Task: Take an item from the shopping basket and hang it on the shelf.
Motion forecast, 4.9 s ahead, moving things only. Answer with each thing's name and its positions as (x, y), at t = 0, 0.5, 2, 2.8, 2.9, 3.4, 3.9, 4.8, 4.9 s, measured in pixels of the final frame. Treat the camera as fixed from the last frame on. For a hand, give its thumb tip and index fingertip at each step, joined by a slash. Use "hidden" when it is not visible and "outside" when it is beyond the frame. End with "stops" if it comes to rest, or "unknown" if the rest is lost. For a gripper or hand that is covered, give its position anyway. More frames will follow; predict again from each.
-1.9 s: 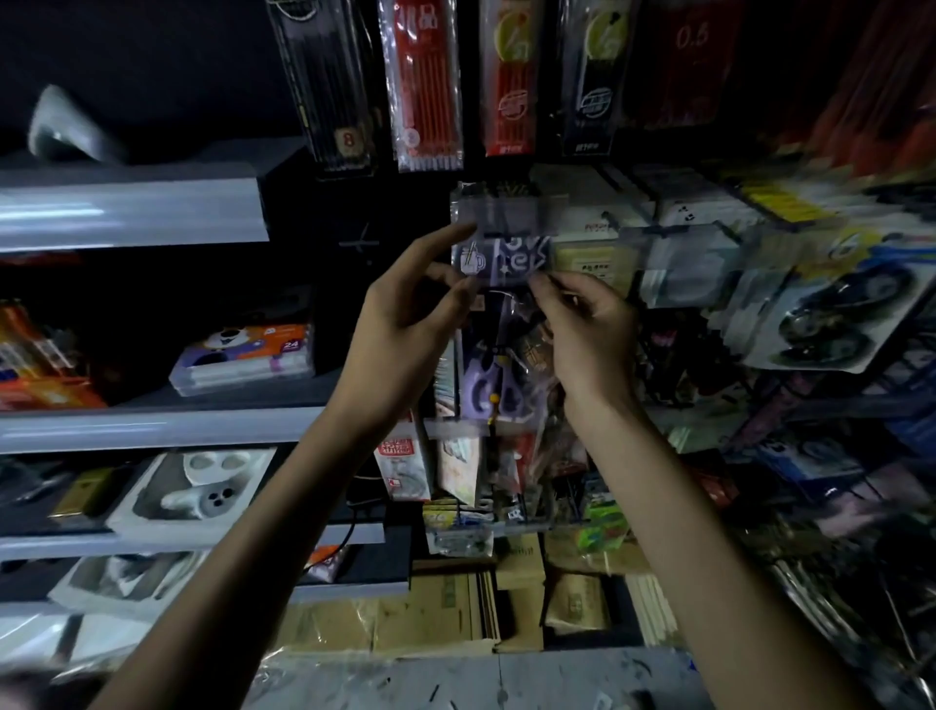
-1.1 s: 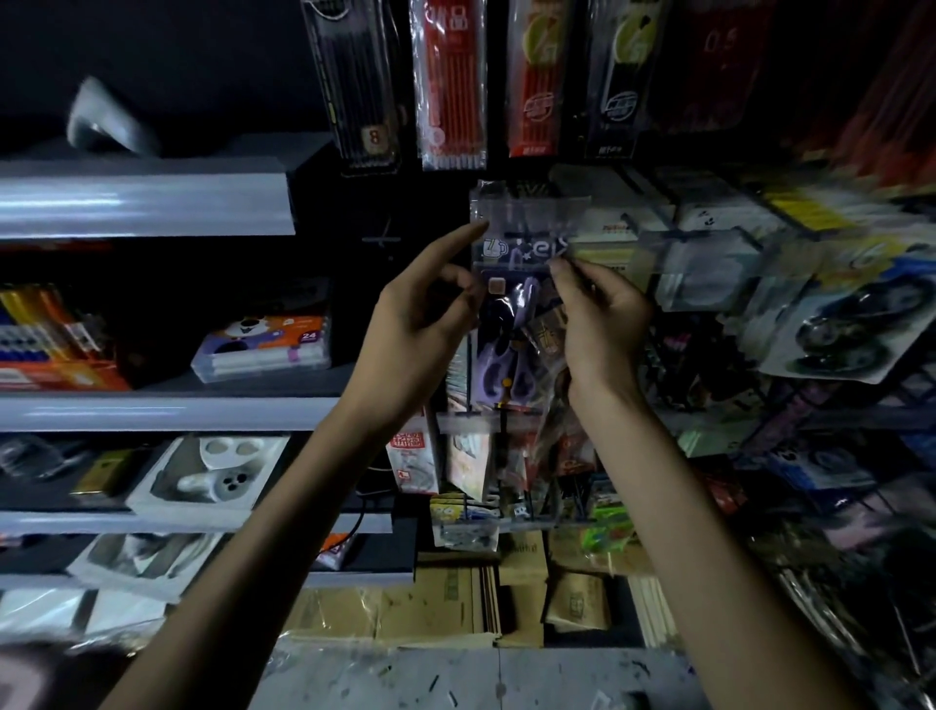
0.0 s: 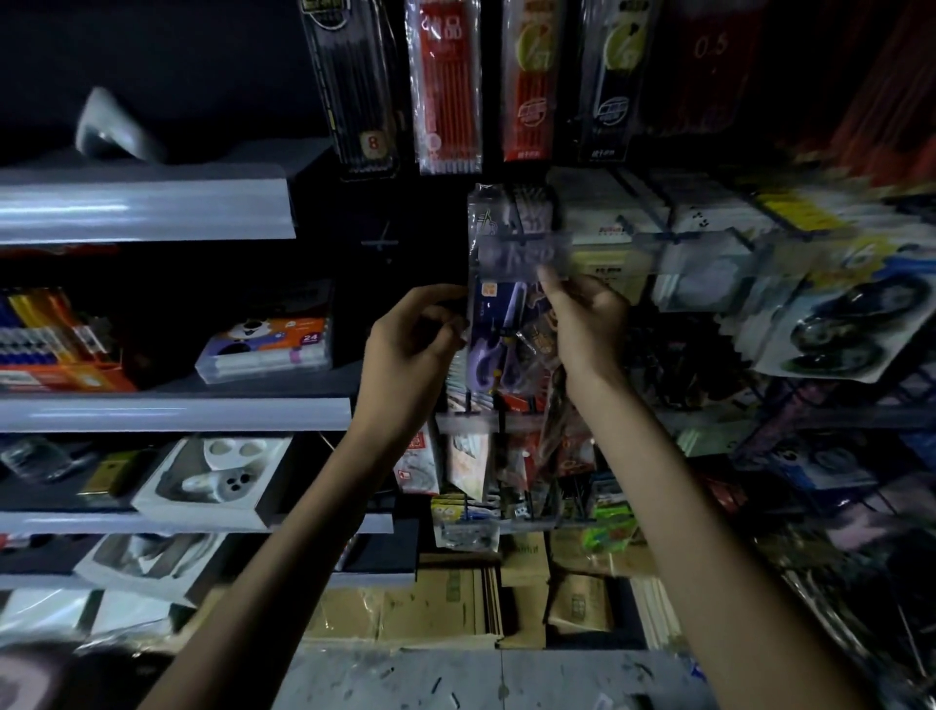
purple scissors pack: (507, 315) (512, 320) (511, 288) (511, 288) (511, 290) (511, 278) stops
peach scissors pack: (551, 388) (567, 409) (540, 407) (534, 411) (537, 412) (590, 460) (559, 480) (539, 409) (540, 409)
left hand: (452, 321)/(462, 295) (486, 367)/(482, 367) (483, 366)/(475, 319) (476, 372)/(475, 317) (478, 372)/(473, 322) (512, 413)/(523, 412) (540, 460)/(559, 452) (502, 356)/(510, 364) (507, 346)/(508, 338)
right hand: (543, 268)/(544, 285) (550, 291)/(548, 308) (514, 333)/(538, 305) (521, 339)/(553, 293) (521, 337)/(554, 291) (613, 348)/(608, 354) (584, 363)/(570, 375) (564, 354)/(556, 342) (568, 342)/(562, 333)

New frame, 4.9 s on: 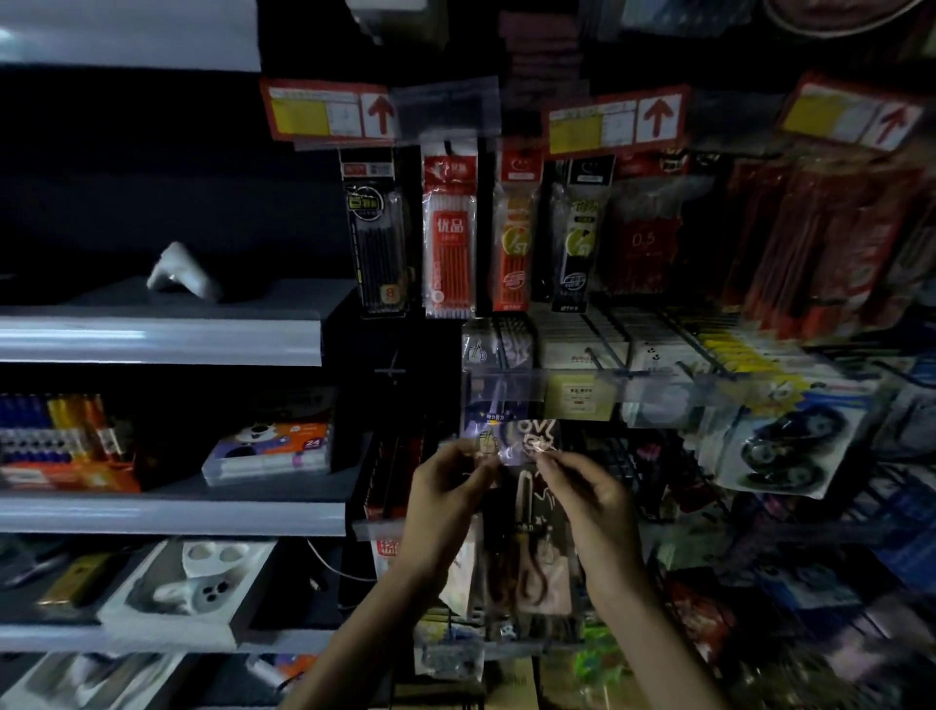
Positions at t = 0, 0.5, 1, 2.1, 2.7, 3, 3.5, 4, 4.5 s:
peach scissors pack: (522, 520) (541, 488) (514, 464) (506, 440) (502, 443) (500, 443) (497, 427) (495, 414) (495, 413)
left hand: (494, 461)/(495, 453) (474, 413)/(481, 404) (465, 385)/(478, 360) (460, 442)/(462, 415) (484, 478)/(473, 465) (477, 482)/(468, 466) (471, 474)/(467, 437) (479, 451)/(472, 424) (478, 443)/(470, 446)
right hand: (546, 459)/(541, 450) (559, 440)/(559, 439) (538, 407)/(534, 406) (525, 387)/(524, 398) (522, 458)/(539, 438) (522, 478)/(532, 464) (501, 468)/(530, 433) (499, 460)/(524, 423) (515, 448)/(524, 448)

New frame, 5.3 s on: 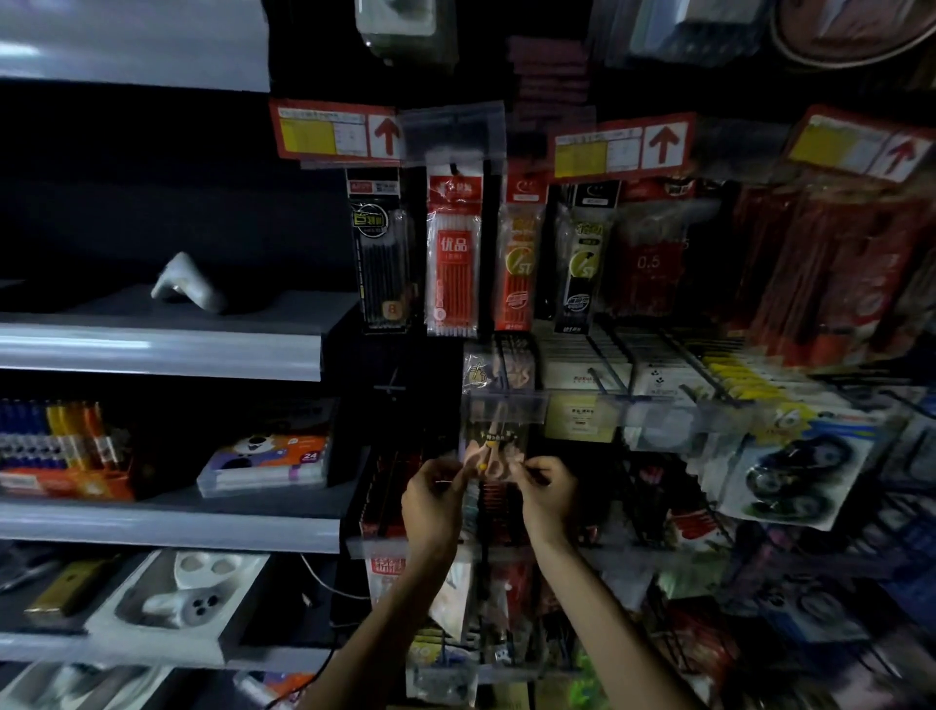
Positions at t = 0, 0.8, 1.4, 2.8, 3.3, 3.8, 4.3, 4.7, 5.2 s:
left hand: (473, 464)/(465, 468) (469, 473)/(463, 473) (438, 554)/(433, 552) unknown
right hand: (512, 464)/(520, 468) (513, 473)/(526, 470) (517, 540)/(517, 544) unknown

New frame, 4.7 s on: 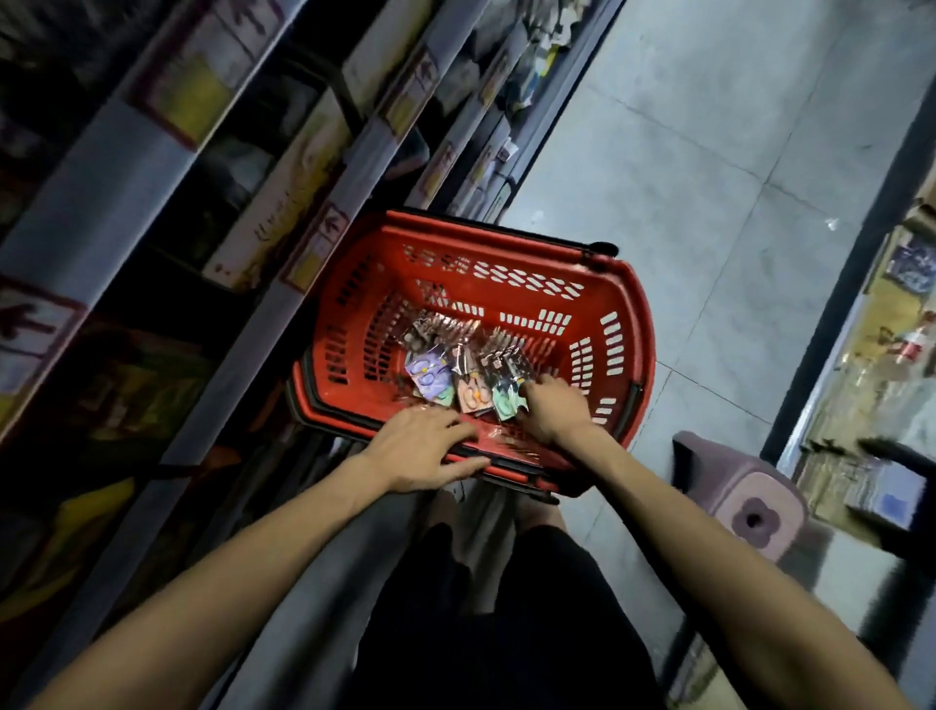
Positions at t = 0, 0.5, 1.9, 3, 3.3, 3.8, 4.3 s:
mint green scissors pack: (505, 386) (505, 386) (505, 386) (509, 376) (503, 366) (477, 372) (477, 336)
mint green scissors pack: (524, 381) (521, 376) (548, 303) (553, 305) (552, 304) (555, 307) (594, 268)
left hand: (490, 460)/(473, 433) (453, 403)/(442, 397) (499, 384)/(488, 369) (525, 362)/(479, 370) (507, 370)/(479, 363) (502, 366)/(488, 367) (521, 330)/(501, 319)
right hand: (519, 413)/(529, 393) (509, 402)/(533, 374) (561, 334)/(568, 307) (580, 323)/(580, 313) (582, 328)/(583, 313) (577, 325)/(578, 310) (609, 296)/(610, 272)

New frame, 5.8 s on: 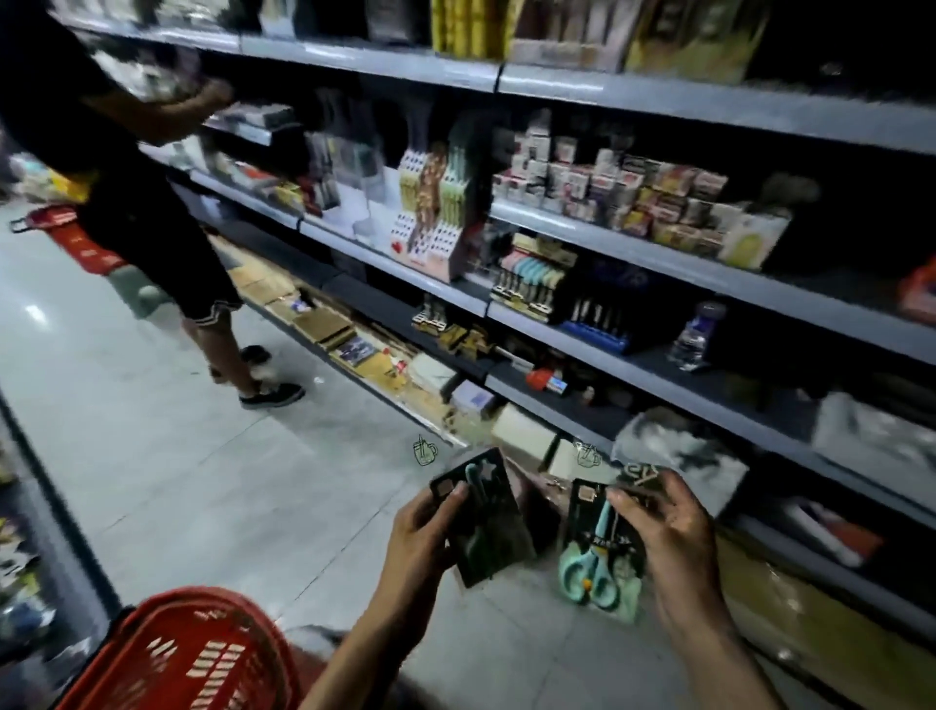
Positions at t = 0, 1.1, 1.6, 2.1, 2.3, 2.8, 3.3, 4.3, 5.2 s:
mint green scissors pack: (478, 509) outside outside outside outside outside outside outside outside
mint green scissors pack: (605, 539) outside outside outside outside outside outside outside outside
left hand: (464, 489)/(482, 485) outside outside outside outside outside outside outside outside
right hand: (606, 492)/(616, 472) outside outside outside outside outside outside outside outside

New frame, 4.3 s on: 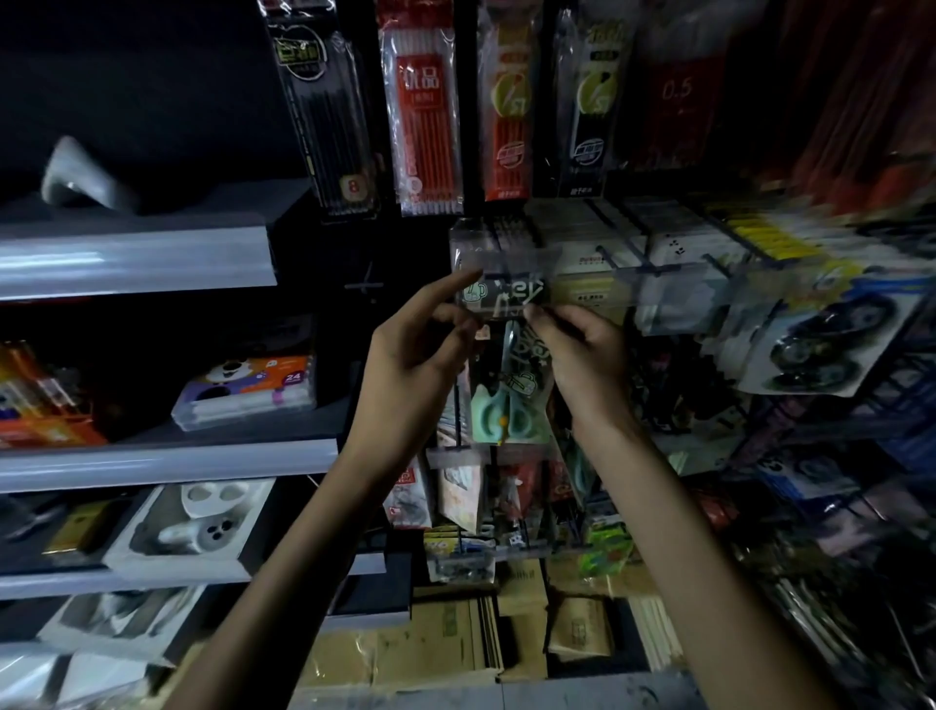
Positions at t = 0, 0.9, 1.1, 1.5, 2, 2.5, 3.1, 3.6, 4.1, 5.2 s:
mint green scissors pack: (507, 363) (503, 362) (504, 364) (505, 362) (500, 336) stops
mint green scissors pack: (559, 417) (567, 439) (546, 471) (526, 484) (519, 454) (515, 446) (530, 438) (528, 431) (527, 439) (519, 464)
left hand: (470, 322)/(476, 271) (484, 405)/(482, 404) (482, 408)/(465, 398) (472, 425)/(464, 392) (475, 397)/(461, 359) (471, 388)/(462, 360) (465, 356)/(462, 363) (462, 350)/(458, 357) (472, 363)/(462, 369) (487, 468)/(498, 461)
right hand: (532, 302)/(528, 310) (536, 340)/(536, 344) (535, 390)/(542, 374) (528, 412)/(545, 373) (524, 375)/(541, 337) (519, 369)/(536, 342) (515, 342)/(530, 351) (511, 339)/(525, 351) (509, 345)/(524, 356) (563, 380)/(547, 375)

